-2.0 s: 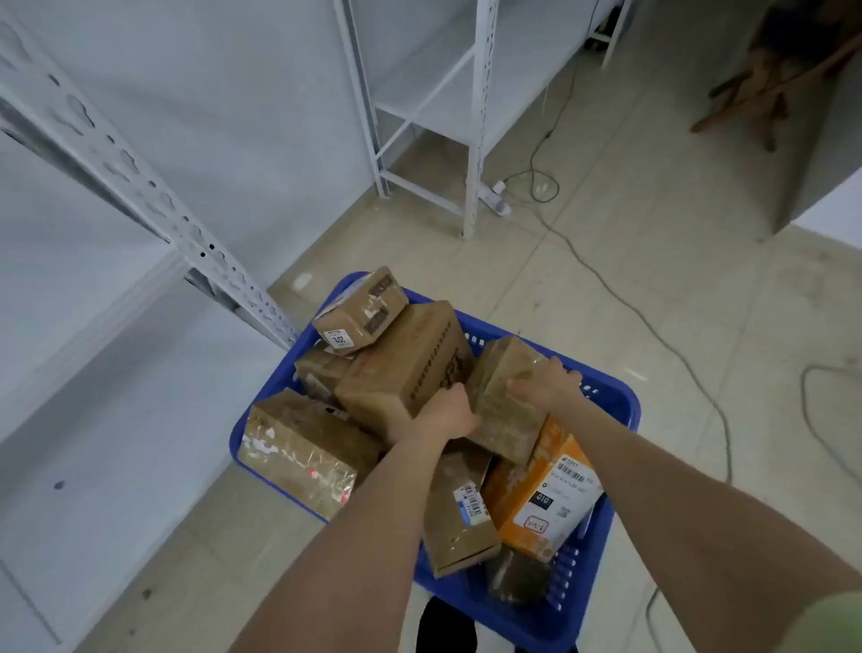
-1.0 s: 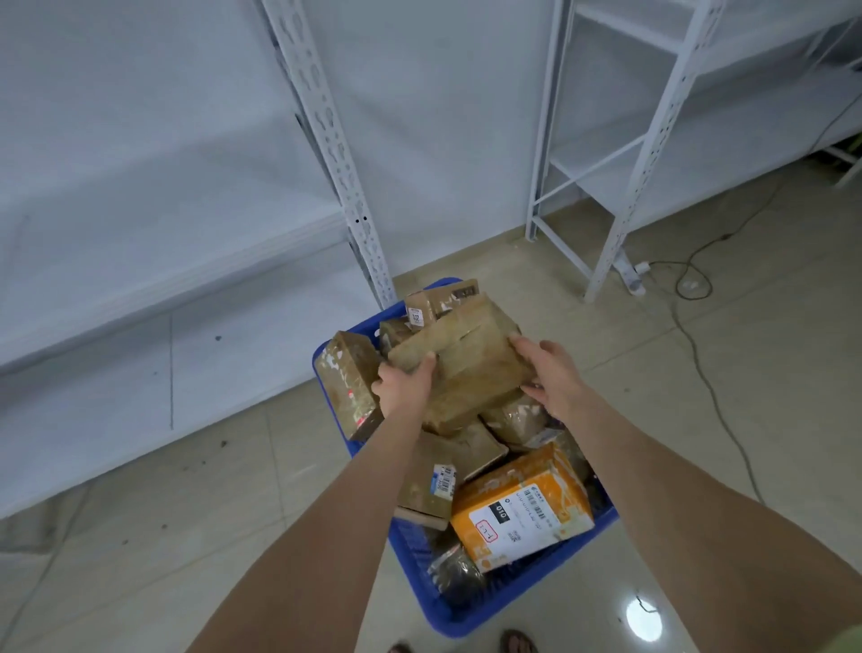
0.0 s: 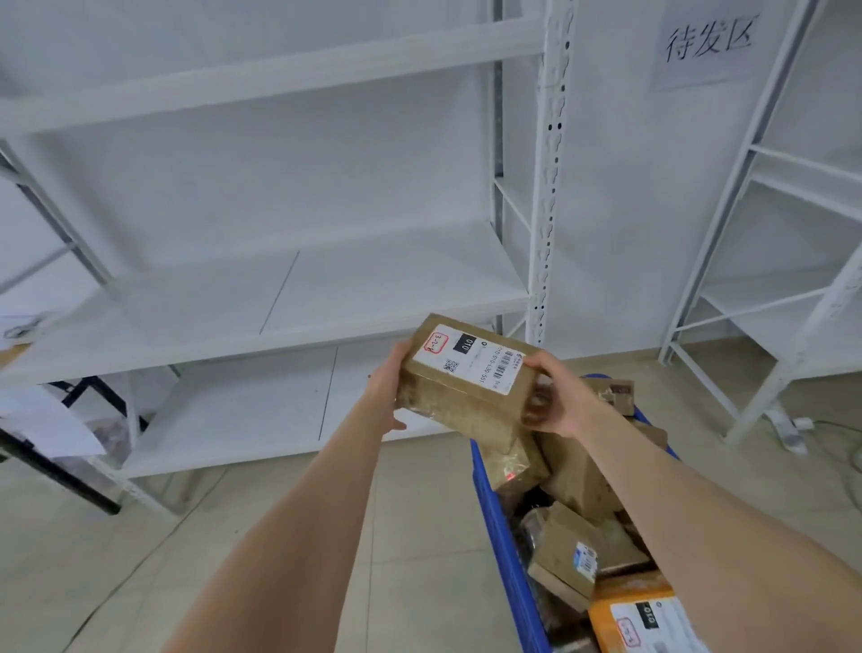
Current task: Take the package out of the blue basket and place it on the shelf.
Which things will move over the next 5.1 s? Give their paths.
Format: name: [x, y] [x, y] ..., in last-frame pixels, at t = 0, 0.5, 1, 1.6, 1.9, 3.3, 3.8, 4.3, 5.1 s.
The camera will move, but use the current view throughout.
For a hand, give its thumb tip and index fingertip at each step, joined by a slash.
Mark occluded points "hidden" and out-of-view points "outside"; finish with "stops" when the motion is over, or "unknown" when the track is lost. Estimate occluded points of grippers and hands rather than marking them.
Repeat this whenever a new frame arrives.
brown parcel with 010 label: [467, 378] [463, 327] [466, 305] [357, 175] [289, 21] outside outside outside outside
left hand: [418, 343]/[413, 368] [449, 333]/[445, 355] [422, 307]/[393, 305] [329, 205]/[328, 192] [275, 68]/[265, 59] [242, 28]/[247, 29] [258, 19]/[258, 14] outside outside
right hand: [515, 363]/[512, 373] [488, 344]/[499, 377] [459, 330]/[469, 329] [376, 212]/[387, 198] [328, 74]/[329, 46] [303, 19]/[298, 5] [322, 19]/outside [287, 8]/outside [292, 19]/outside

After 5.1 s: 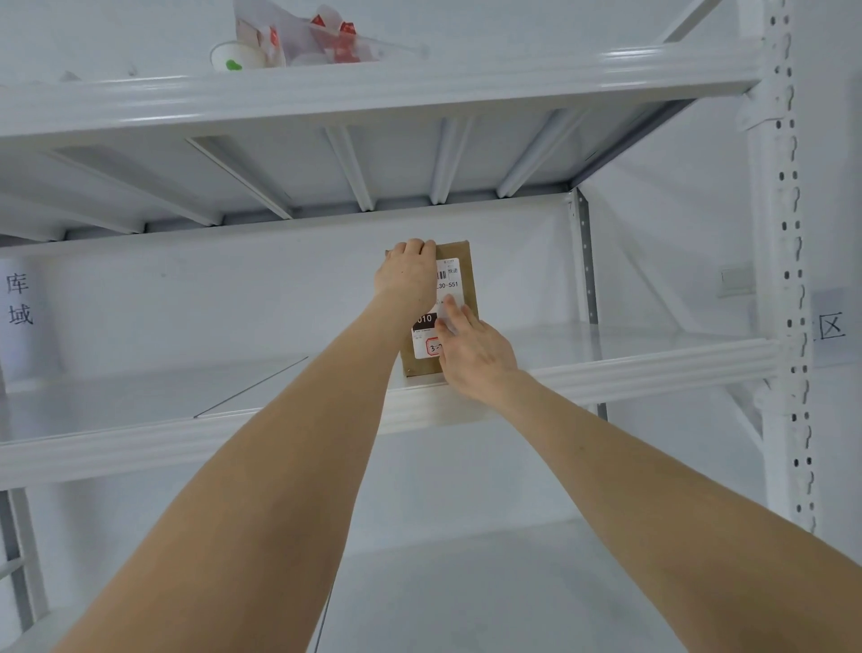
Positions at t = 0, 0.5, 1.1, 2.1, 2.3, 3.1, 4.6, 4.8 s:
small brown box with 060 label: hidden hidden hidden outside outside outside [707, 632] [661, 541]
left hand: [422, 281]/[426, 236] [424, 284]/[425, 234] [523, 330]/[538, 285] outside outside outside outside/[636, 628] [603, 572]/[598, 545]
right hand: [443, 340]/[440, 315] [439, 341]/[438, 319] [554, 371]/[555, 331] outside outside outside outside [727, 639]/[701, 563]

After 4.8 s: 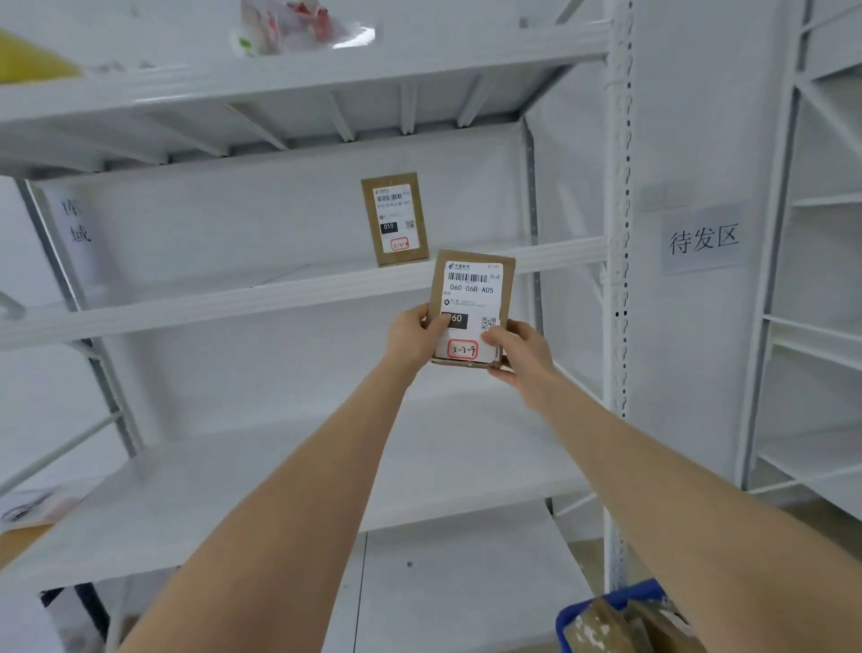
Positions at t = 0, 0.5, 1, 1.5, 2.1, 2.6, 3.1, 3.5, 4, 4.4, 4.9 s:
small brown box with 060 label: [470, 310] [482, 207] [466, 211] [464, 218] stops
left hand: [442, 318]/[448, 315] [450, 223]/[463, 220] [435, 227]/[445, 212] [443, 229]/[430, 210] [454, 209]/[458, 168] [450, 209]/[456, 176] [447, 209]/[453, 179] [446, 203]/[452, 171] [473, 245]/[483, 224] [541, 385]/[548, 364] [617, 609]/[619, 590]
right hand: [485, 337]/[493, 323] [499, 234]/[498, 218] [492, 226]/[483, 209] [486, 236]/[491, 220] [464, 241]/[469, 216] [459, 243]/[465, 226] [456, 239]/[461, 228] [456, 239]/[460, 227] [504, 269]/[502, 246] [582, 387]/[575, 364] [686, 616]/[690, 592]

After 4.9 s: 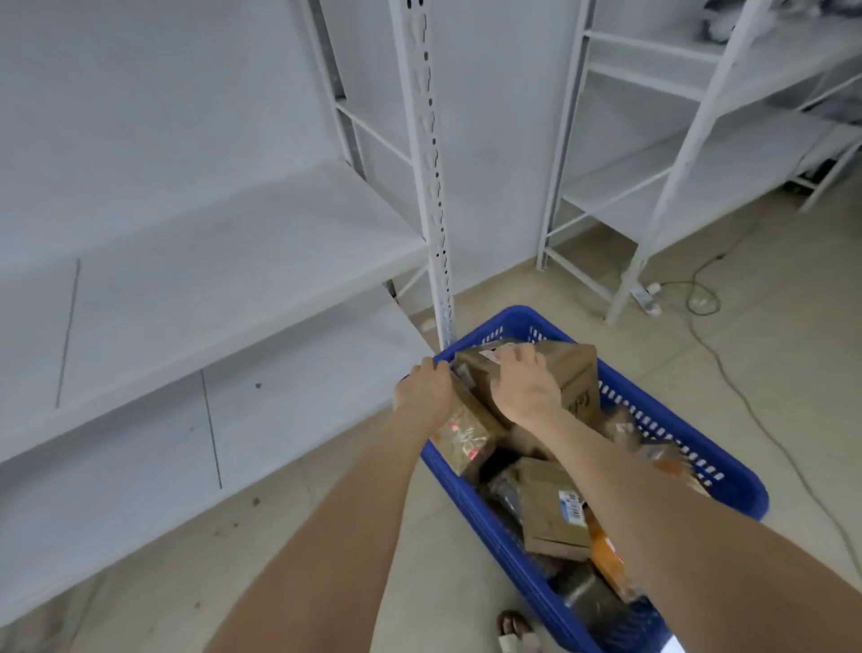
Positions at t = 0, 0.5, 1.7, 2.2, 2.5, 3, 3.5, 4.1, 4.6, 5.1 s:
long tape-wrapped brown box: [458, 427] [453, 413] [393, 277] [350, 247] [356, 250] [378, 240] [380, 246] [340, 295] [339, 314] [374, 244]
left hand: [435, 387]/[437, 368] [455, 445]/[453, 414] [377, 278]/[375, 293] [297, 259]/[311, 246] [362, 261]/[330, 268] [299, 308]/[293, 194] [253, 279]/[231, 181] [283, 245]/[263, 306] [219, 274]/[267, 332] [290, 244]/[268, 278]
right hand: [494, 373]/[499, 349] [466, 437]/[509, 423] [446, 281]/[435, 308] [371, 266]/[378, 297] [371, 270]/[384, 286] [463, 165]/[434, 239] [442, 197]/[432, 235] [373, 293]/[395, 206] [389, 295]/[386, 225] [359, 217]/[348, 282]

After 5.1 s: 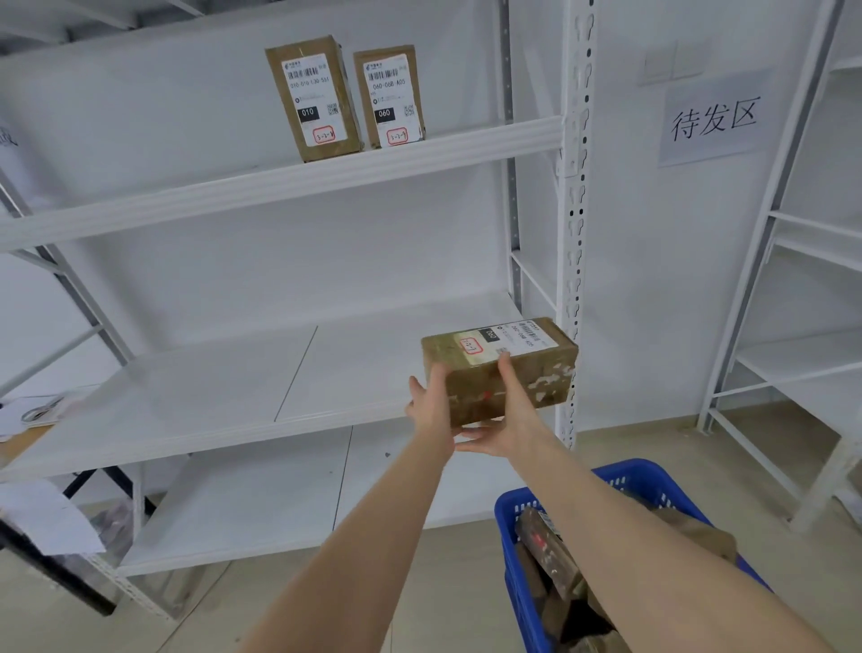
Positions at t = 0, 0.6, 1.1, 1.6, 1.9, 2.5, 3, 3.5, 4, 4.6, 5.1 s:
long tape-wrapped brown box: [500, 369] [472, 379] [450, 373] [351, 343] [289, 329] [248, 247] [186, 111] [150, 81] [175, 86] [199, 100] [199, 97]
left hand: [445, 359]/[425, 373] [460, 360]/[445, 344] [431, 374]/[420, 353] [346, 348]/[338, 333] [296, 335]/[276, 305] [272, 239]/[260, 211] [209, 111]/[187, 77] [163, 78]/[144, 45] [179, 86]/[166, 55] [208, 108]/[198, 79] [206, 95]/[182, 56]
right hand: [491, 351]/[475, 390] [483, 365]/[478, 389] [460, 396]/[460, 385] [378, 368]/[384, 350] [325, 375]/[340, 331] [303, 297]/[318, 264] [257, 179]/[267, 140] [215, 144]/[224, 107] [239, 138]/[245, 104] [268, 144]/[271, 118] [261, 136]/[278, 104]

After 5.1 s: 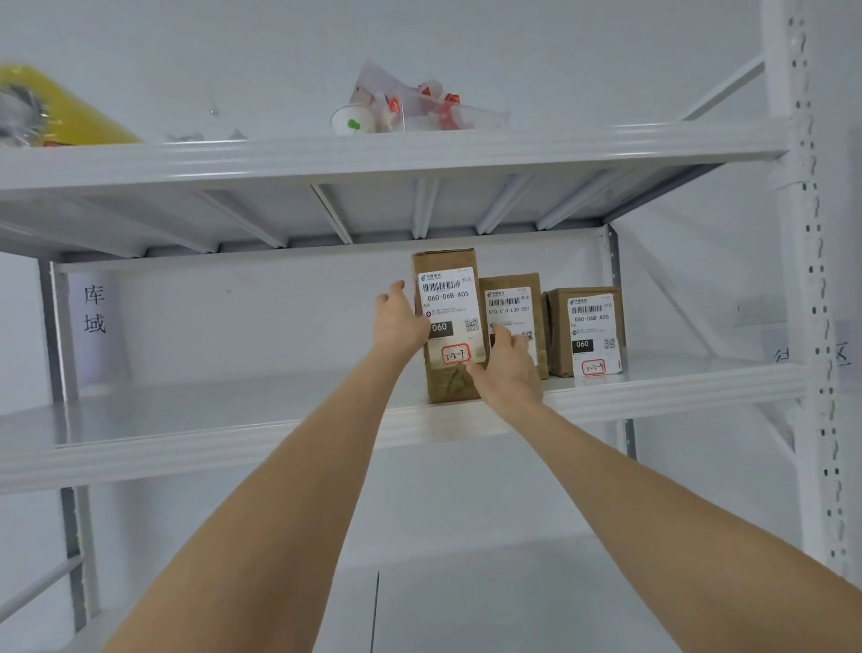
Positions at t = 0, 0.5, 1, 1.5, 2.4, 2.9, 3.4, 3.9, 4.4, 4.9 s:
long tape-wrapped brown box: [451, 324] [450, 326] [445, 328] [442, 327] [476, 332] hidden hidden hidden hidden hidden
left hand: [419, 316]/[398, 279] [433, 282]/[438, 243] [429, 288]/[434, 253] [429, 289]/[434, 253] [770, 536]/[768, 486] outside outside outside outside outside
right hand: [471, 362]/[492, 330] [445, 374]/[449, 337] [438, 369]/[442, 345] [437, 365]/[439, 344] [853, 581]/[831, 547] outside outside outside outside outside

